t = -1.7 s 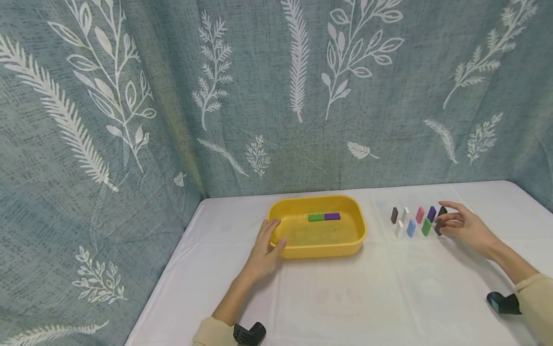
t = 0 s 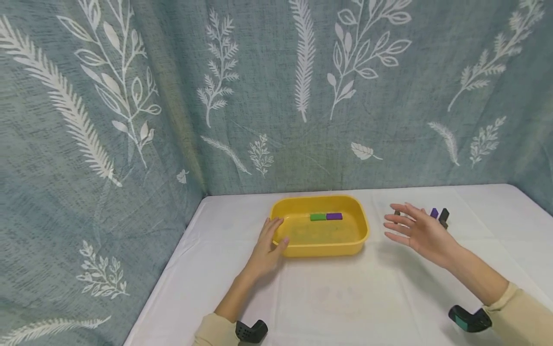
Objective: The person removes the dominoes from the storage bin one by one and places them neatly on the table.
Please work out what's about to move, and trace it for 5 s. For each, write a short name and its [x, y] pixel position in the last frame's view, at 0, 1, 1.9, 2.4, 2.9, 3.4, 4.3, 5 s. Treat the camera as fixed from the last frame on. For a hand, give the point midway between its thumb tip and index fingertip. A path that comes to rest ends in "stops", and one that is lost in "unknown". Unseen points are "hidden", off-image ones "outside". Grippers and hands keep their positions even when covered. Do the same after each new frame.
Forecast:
green domino: [318, 217] [318, 217] [288, 224] [284, 228] [280, 234] [280, 236] [277, 238] [295, 225]
right hand: [382, 205] [313, 200] [282, 214] [275, 211] [270, 217] [268, 219] [264, 226] [283, 206]

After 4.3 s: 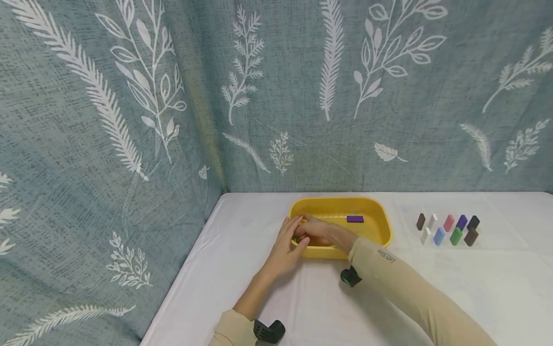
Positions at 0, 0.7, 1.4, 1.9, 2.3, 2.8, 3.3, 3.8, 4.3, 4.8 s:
green domino: [296, 238] [314, 226] [381, 194] [467, 195] [501, 218] [495, 227] [488, 236] [488, 237] [484, 232] [484, 232]
right hand: [282, 226] [303, 206] [368, 176] [447, 180] [479, 201] unknown

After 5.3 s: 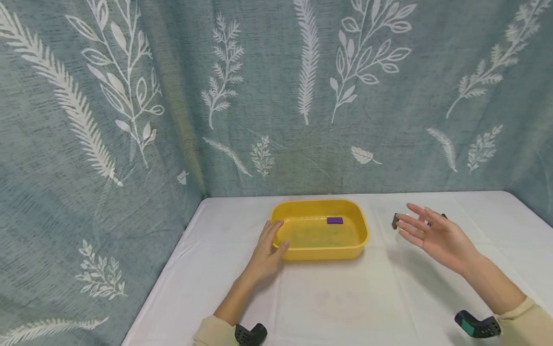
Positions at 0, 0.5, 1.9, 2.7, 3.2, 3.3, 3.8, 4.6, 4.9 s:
purple domino: [334, 220] [334, 220] [294, 222] [282, 233] [282, 235] stops
right hand: [400, 206] [334, 202] [285, 210] [272, 218] [270, 220] [271, 220] [272, 223] [264, 232] [265, 233]

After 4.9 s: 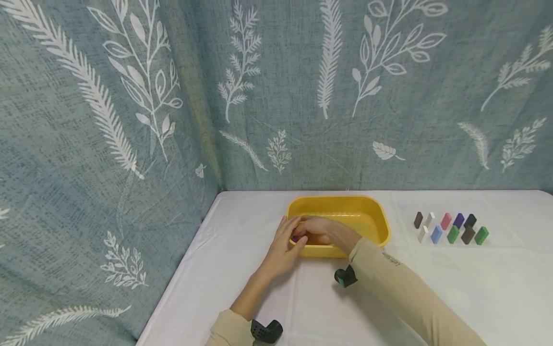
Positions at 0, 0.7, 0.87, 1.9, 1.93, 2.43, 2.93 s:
purple domino: [296, 237] [316, 218] [330, 207] [488, 196] [491, 199] [502, 219] [498, 232]
right hand: [278, 231] [304, 206] [317, 195] [472, 181] [474, 182] [483, 202] [476, 213]

